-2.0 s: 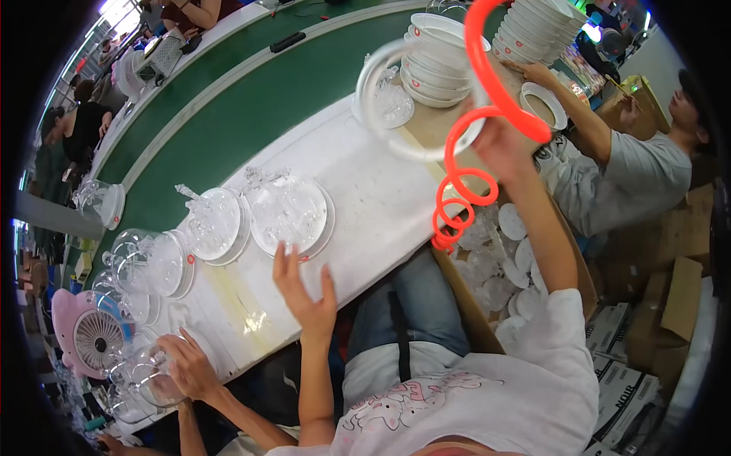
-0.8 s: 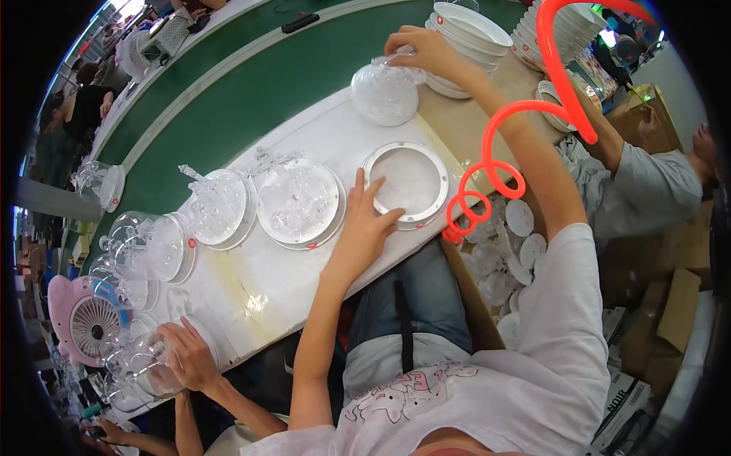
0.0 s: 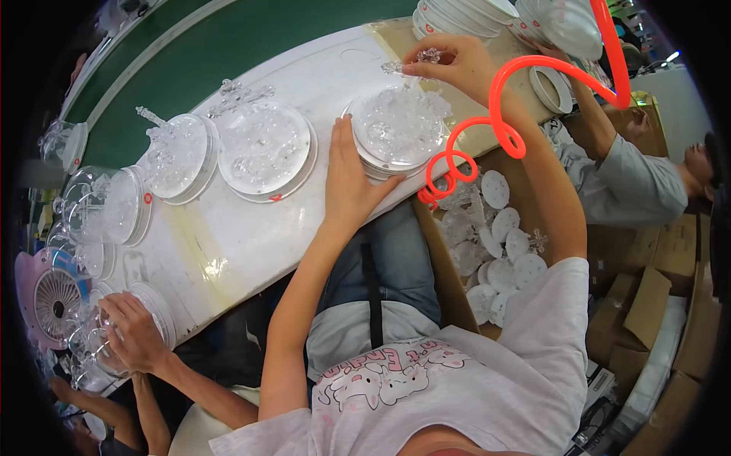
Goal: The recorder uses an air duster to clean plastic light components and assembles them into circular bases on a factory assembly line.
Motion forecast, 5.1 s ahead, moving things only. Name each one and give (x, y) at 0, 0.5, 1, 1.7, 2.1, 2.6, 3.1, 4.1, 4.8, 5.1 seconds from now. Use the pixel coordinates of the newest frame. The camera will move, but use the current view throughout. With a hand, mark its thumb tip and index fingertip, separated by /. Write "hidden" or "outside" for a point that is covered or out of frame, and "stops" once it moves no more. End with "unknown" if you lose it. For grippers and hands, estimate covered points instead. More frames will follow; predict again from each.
stack of white ring bases: hidden (539, 80) (539, 80) (538, 79) (535, 88) (497, 91) (492, 87) (358, 32) (369, 37) (369, 37)
right hand: (408, 69)/(410, 64) (396, 76)/(400, 65) (391, 77)/(392, 67) (530, 87)/(556, 67) (526, 95)/(530, 77) (483, 100)/(477, 85) (481, 104)/(475, 84) (360, 40)/(355, 24) (555, 238)/(555, 207) (378, 214)/(422, 163)

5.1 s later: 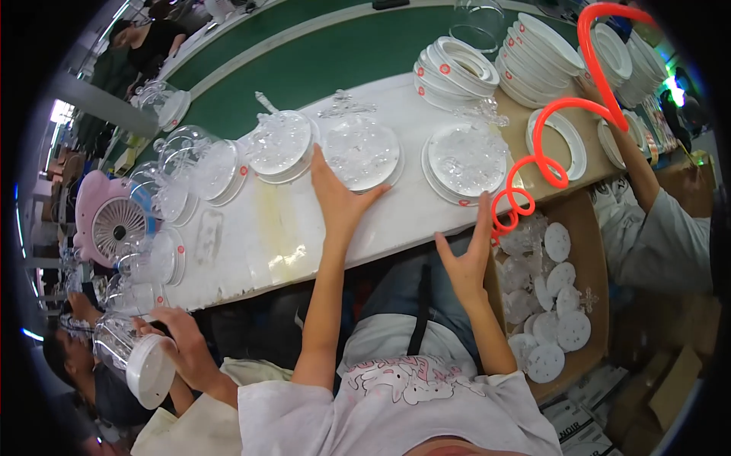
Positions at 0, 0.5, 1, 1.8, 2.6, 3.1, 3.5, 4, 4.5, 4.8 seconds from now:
white round lamp base: (464, 168) (467, 165) (369, 180) stops
clear ornament on white disc: (468, 156) (470, 153) (368, 167) stops
white base with clear ornament: (362, 153) (304, 240) (250, 230) (217, 269) (217, 269) (217, 269) hidden hidden hidden hidden
white ring base: (465, 60) (465, 60) (465, 60) (495, 46) (482, 87) (476, 83) stops
blue air gun with red coiled hose: hidden hidden hidden hidden hidden hidden (463, 278) (511, 312) (536, 328) (555, 336)
clear ornament on white disc: hidden hidden hidden hidden hidden hidden hidden (556, 264) (528, 246) (547, 239)
left hand: (381, 186)/(312, 148) (331, 267)/(261, 241) (270, 251)/(214, 258) (357, 256)/(316, 235) (415, 261)/(397, 228) (524, 225)/(509, 171) (435, 348)/(437, 348) (516, 274)/(509, 283) (522, 267)/(525, 261) (543, 231)/(538, 235)
right hand: (444, 233)/(489, 195) (470, 200)/(507, 148) (446, 294)/(436, 261) (490, 73)/(490, 62) (492, 102)/(492, 78) (521, 240)/(521, 238) (465, 252)/(463, 265) (497, 327)/(516, 308) (528, 329)/(527, 319) (544, 343)/(549, 330)

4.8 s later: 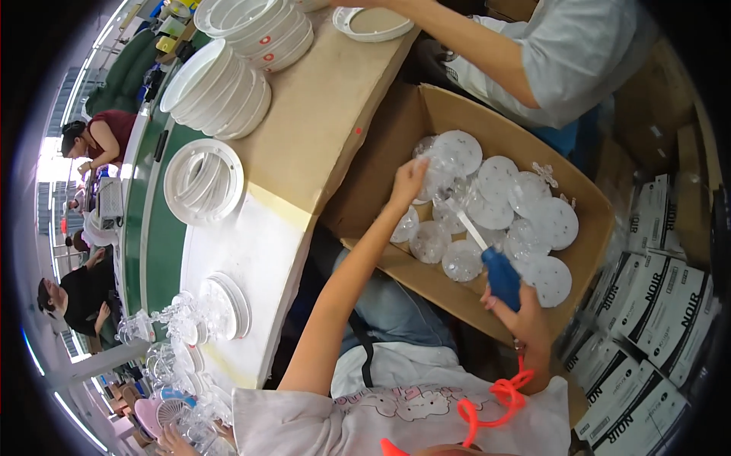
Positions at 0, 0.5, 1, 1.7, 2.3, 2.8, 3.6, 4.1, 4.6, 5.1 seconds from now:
blue air gun with red coiled hose: (501, 277) (455, 280) (456, 279) (452, 272) (495, 291) (494, 295) (477, 288) (476, 284) (470, 289) (453, 285)
clear ornament on white disc: (435, 166) (409, 188) (404, 189) (395, 188) (260, 217) (256, 222) stops
clear ornament on white disc: (459, 152) (459, 152) (459, 152) (459, 152) (459, 152) (459, 152) (460, 154) (442, 157) (422, 196) (412, 191)
left hand: (424, 164)/(428, 169) (391, 177)/(401, 177) (381, 179)/(395, 173) (379, 179)/(392, 174) (218, 212)/(227, 204) (208, 256)/(209, 248) (472, 185)/(467, 131) (437, 158)/(437, 141) (406, 181)/(426, 181) (397, 178)/(417, 176)
right hand: (489, 299)/(489, 276) (449, 300)/(459, 283) (450, 299)/(458, 283) (453, 292)/(460, 279) (481, 306)/(487, 296) (482, 310)/(488, 297) (465, 302)/(471, 294) (463, 302)/(468, 286) (460, 307)/(469, 291) (455, 299)/(464, 281)

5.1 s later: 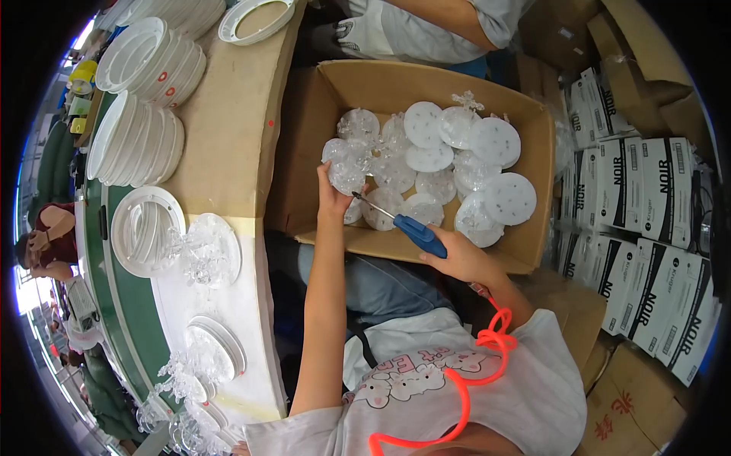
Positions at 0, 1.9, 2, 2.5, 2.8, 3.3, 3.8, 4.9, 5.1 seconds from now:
blue air gun with red coiled hose: (419, 236) (489, 230) (484, 234) (549, 250) (553, 265) (532, 274) (442, 237) (436, 222) (447, 225)
clear ornament on white disc: (346, 168) (207, 149) (206, 151) (215, 155) stops
clear ornament on white disc: (509, 198) (509, 198) (509, 198) (509, 198) (512, 192) (491, 165) (370, 160) (345, 170) (347, 167)
left hand: (328, 160)/(347, 152) (170, 179)/(181, 157) (173, 179)/(169, 179) (485, 191)/(458, 145) (519, 225)/(531, 178) (489, 209)/(501, 146) (381, 178)/(364, 148) (322, 161)/(345, 155) (317, 161)/(342, 153)
right hand: (427, 248)/(429, 228) (472, 251)/(469, 229) (471, 253)/(470, 232) (528, 260)/(532, 242) (534, 271)/(540, 252) (518, 284)/(519, 264) (437, 258)/(438, 239) (430, 244)/(431, 228) (442, 246)/(438, 231)

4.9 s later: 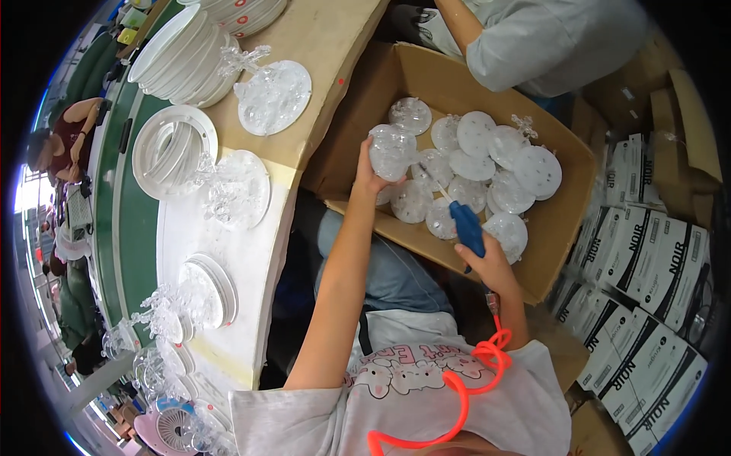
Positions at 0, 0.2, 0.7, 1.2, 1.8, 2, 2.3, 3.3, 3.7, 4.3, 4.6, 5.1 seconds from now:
blue air gun with red coiled hose: (467, 228) (476, 235) (456, 245) (443, 235) (446, 232) (484, 223) (465, 248) (465, 249) (479, 262) (531, 281) (532, 265) (536, 262)
clear ornament on white disc: (391, 152) (393, 149) (397, 153) (392, 154) (394, 155) (397, 156) (384, 149) (305, 28) (316, 27) stops
left hand: (372, 135)/(395, 137) (367, 134)/(392, 135) (377, 138)/(393, 143) (381, 140)/(394, 147) (377, 140)/(393, 146) (379, 137)/(397, 141) (361, 135)/(386, 132) (281, 26)/(296, 10) (492, 128)/(464, 79) (533, 200)/(536, 146) (532, 196)/(544, 149) (537, 201)/(549, 148)
right hand: (456, 248)/(460, 232) (466, 253)/(466, 238) (447, 269)/(447, 252) (441, 253)/(445, 241) (447, 252)/(449, 237) (477, 242)/(475, 235) (460, 269)/(460, 258) (456, 268)/(456, 254) (472, 278)/(482, 268) (516, 285)/(519, 278) (520, 272)/(523, 262) (524, 268)/(526, 261)

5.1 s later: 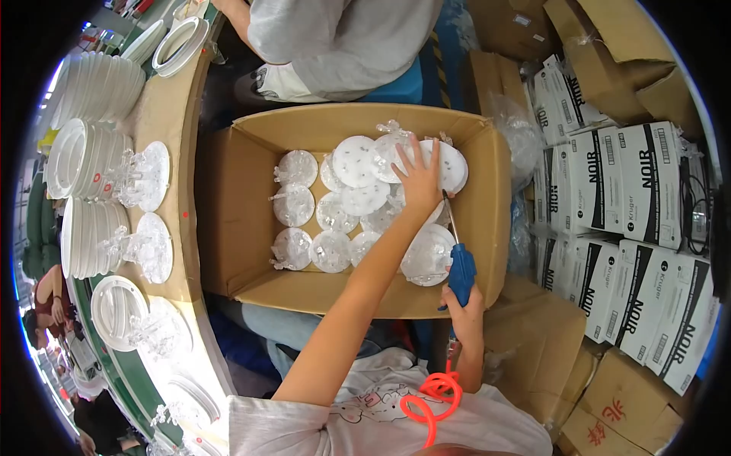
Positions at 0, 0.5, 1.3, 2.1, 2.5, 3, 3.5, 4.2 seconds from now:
blue air gun with red coiled hose: (461, 274) (460, 275) (466, 285) (332, 271) (341, 263) (331, 260) (333, 257) (327, 277)
clear ornament on white disc: (440, 168) (441, 167) (438, 167) (284, 211) (287, 210) (290, 212) (292, 211) hidden
left hand: (451, 197)/(436, 138) (437, 188)/(425, 145) (445, 201)/(459, 146) (257, 207)/(278, 194) (259, 209)/(281, 197) stops
right hand: (447, 288)/(450, 276) (445, 289)/(448, 274) (452, 300)/(455, 283) (337, 290)/(340, 273) (344, 279)/(350, 267) (333, 283)/(338, 269) (334, 279)/(339, 264) (334, 292)/(337, 276)

